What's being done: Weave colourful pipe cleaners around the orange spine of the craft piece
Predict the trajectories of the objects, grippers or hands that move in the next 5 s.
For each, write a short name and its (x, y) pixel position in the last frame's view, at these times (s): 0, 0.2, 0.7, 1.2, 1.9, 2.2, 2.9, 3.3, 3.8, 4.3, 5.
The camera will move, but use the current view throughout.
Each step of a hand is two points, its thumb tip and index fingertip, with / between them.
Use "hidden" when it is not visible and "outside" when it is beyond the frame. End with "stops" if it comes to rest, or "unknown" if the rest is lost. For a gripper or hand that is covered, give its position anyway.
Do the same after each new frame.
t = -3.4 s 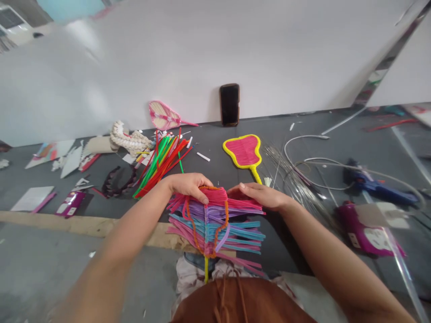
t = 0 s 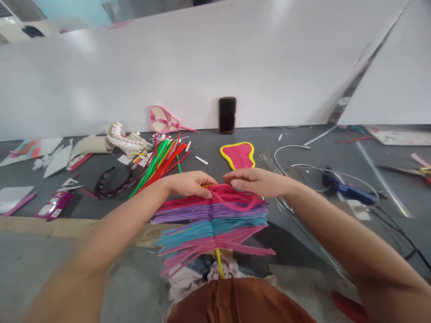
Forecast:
multicoloured pipe cleaner fan with orange frame: (213, 220) (216, 217) (219, 216) (218, 215) (219, 214) (221, 214) (220, 214) (224, 216) (219, 216) (212, 217) (218, 216)
left hand: (215, 201)/(222, 197) (220, 198)/(226, 195) (226, 193)/(230, 194) (227, 193)/(228, 194) (232, 189)/(227, 195) (232, 191)/(231, 196) (236, 196)/(230, 199) (236, 202)/(233, 204) (230, 205)/(223, 200) (230, 194)/(228, 196) (206, 188)/(209, 176)
right hand: (233, 181)/(224, 177) (230, 186)/(222, 186) (237, 188)/(238, 190) (237, 189)/(236, 190) (245, 190)/(238, 191) (240, 193)/(236, 197) (241, 189)/(246, 202) (247, 203)/(240, 205) (239, 196)/(236, 196) (242, 207)/(225, 179) (235, 193)/(228, 194)

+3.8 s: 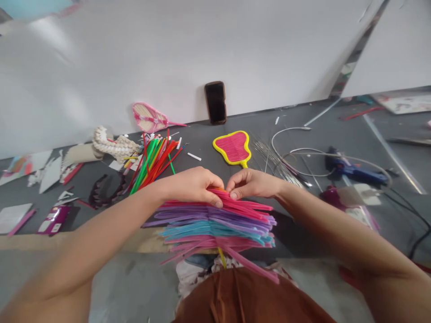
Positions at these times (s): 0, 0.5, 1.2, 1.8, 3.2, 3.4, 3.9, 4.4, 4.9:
left hand: (223, 208)/(215, 202) (222, 195)/(221, 196) (195, 192)/(199, 177) (193, 196)/(200, 192) (207, 191)/(215, 190) (208, 191)/(215, 185) (210, 195)/(214, 194) (209, 196)/(212, 188) (205, 192)/(211, 189)
right hand: (230, 199)/(228, 197) (232, 214)/(207, 187) (227, 194)/(221, 193) (215, 187)/(213, 191) (220, 189)/(214, 191) (224, 185)/(219, 190) (211, 181)/(213, 186) (212, 183)/(216, 189) (215, 183)/(218, 188)

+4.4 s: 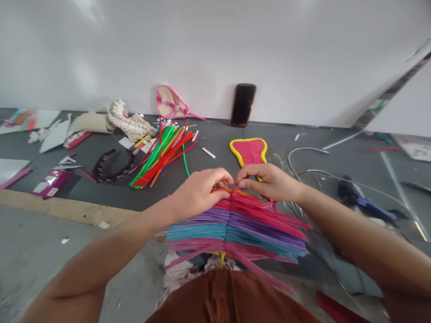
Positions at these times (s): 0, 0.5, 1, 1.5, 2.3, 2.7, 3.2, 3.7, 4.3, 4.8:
multicoloured pipe cleaner fan with orange frame: (227, 224) (228, 225) (224, 217) (214, 211) (202, 227) (200, 225) (202, 229) (204, 224) stops
left hand: (228, 194)/(232, 188) (226, 190)/(232, 188) (202, 159)/(205, 134) (194, 235)/(188, 246) (183, 247)/(177, 260) (182, 249)/(179, 256) (216, 198)/(222, 199) (216, 196)/(218, 202) (217, 198)/(227, 204) (217, 199)/(221, 205)
right hand: (237, 183)/(237, 189) (240, 183)/(239, 189) (245, 182)/(236, 182) (256, 197)/(250, 189) (236, 204)/(231, 200) (232, 200)/(226, 198) (227, 205)/(219, 203) (229, 197)/(224, 201) (223, 201)/(221, 206) (226, 202)/(224, 205)

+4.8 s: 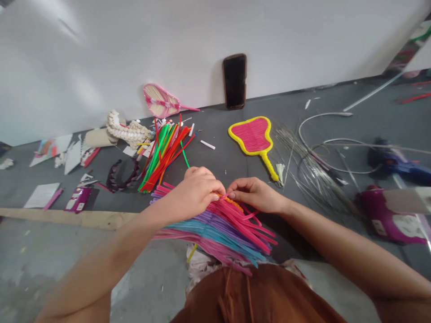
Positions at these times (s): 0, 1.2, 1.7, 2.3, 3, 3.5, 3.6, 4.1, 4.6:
left hand: (217, 194)/(223, 199) (218, 194)/(222, 200) (223, 196)/(230, 202) (212, 190)/(218, 194) (213, 193)/(225, 192) (214, 194)/(226, 194) (213, 194)/(225, 194) (217, 194)/(230, 190) (217, 193)/(228, 193)
right hand: (227, 196)/(227, 199) (227, 193)/(228, 196) (226, 197)/(227, 202) (234, 195)/(228, 191) (235, 204)/(224, 200) (240, 206)/(224, 204) (240, 205)/(225, 206) (224, 197)/(216, 192) (228, 193)/(233, 200)

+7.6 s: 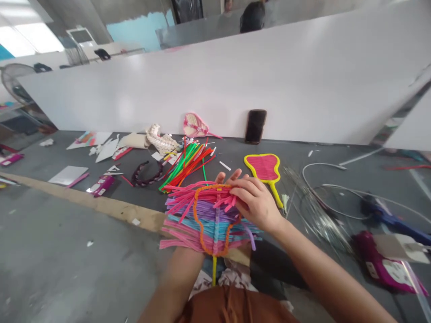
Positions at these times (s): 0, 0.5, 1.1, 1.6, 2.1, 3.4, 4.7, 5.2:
multicoloured pipe cleaner fan with orange frame: (215, 220) (221, 205) (225, 197) (213, 194) (224, 199) (220, 210) (229, 203) (233, 206)
right hand: (233, 197)/(227, 193) (246, 182)/(248, 187) (253, 174)/(252, 177) (258, 181)/(251, 160) (266, 169)/(250, 169) (240, 184)/(234, 182) (244, 173)/(243, 169) (253, 175)/(244, 174)

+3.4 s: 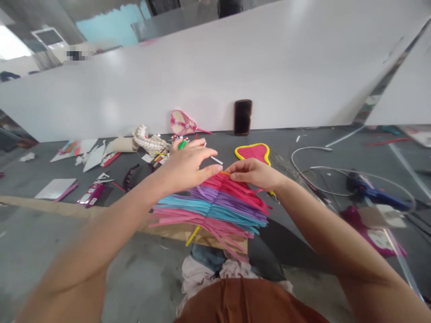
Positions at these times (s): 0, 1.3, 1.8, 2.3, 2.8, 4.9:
multicoloured pipe cleaner fan with orange frame: (211, 205) (220, 197) (225, 199) (223, 196) (222, 196) (207, 202)
left hand: (218, 166)/(214, 157) (211, 162)/(213, 167) (228, 170)/(225, 175) (228, 172)/(229, 175) (223, 169)/(227, 173) (180, 173)/(181, 170)
right hand: (228, 177)/(223, 176) (230, 166)/(231, 162) (241, 167)/(233, 167) (238, 168)/(230, 169) (243, 158)/(241, 162) (241, 223)/(239, 224)

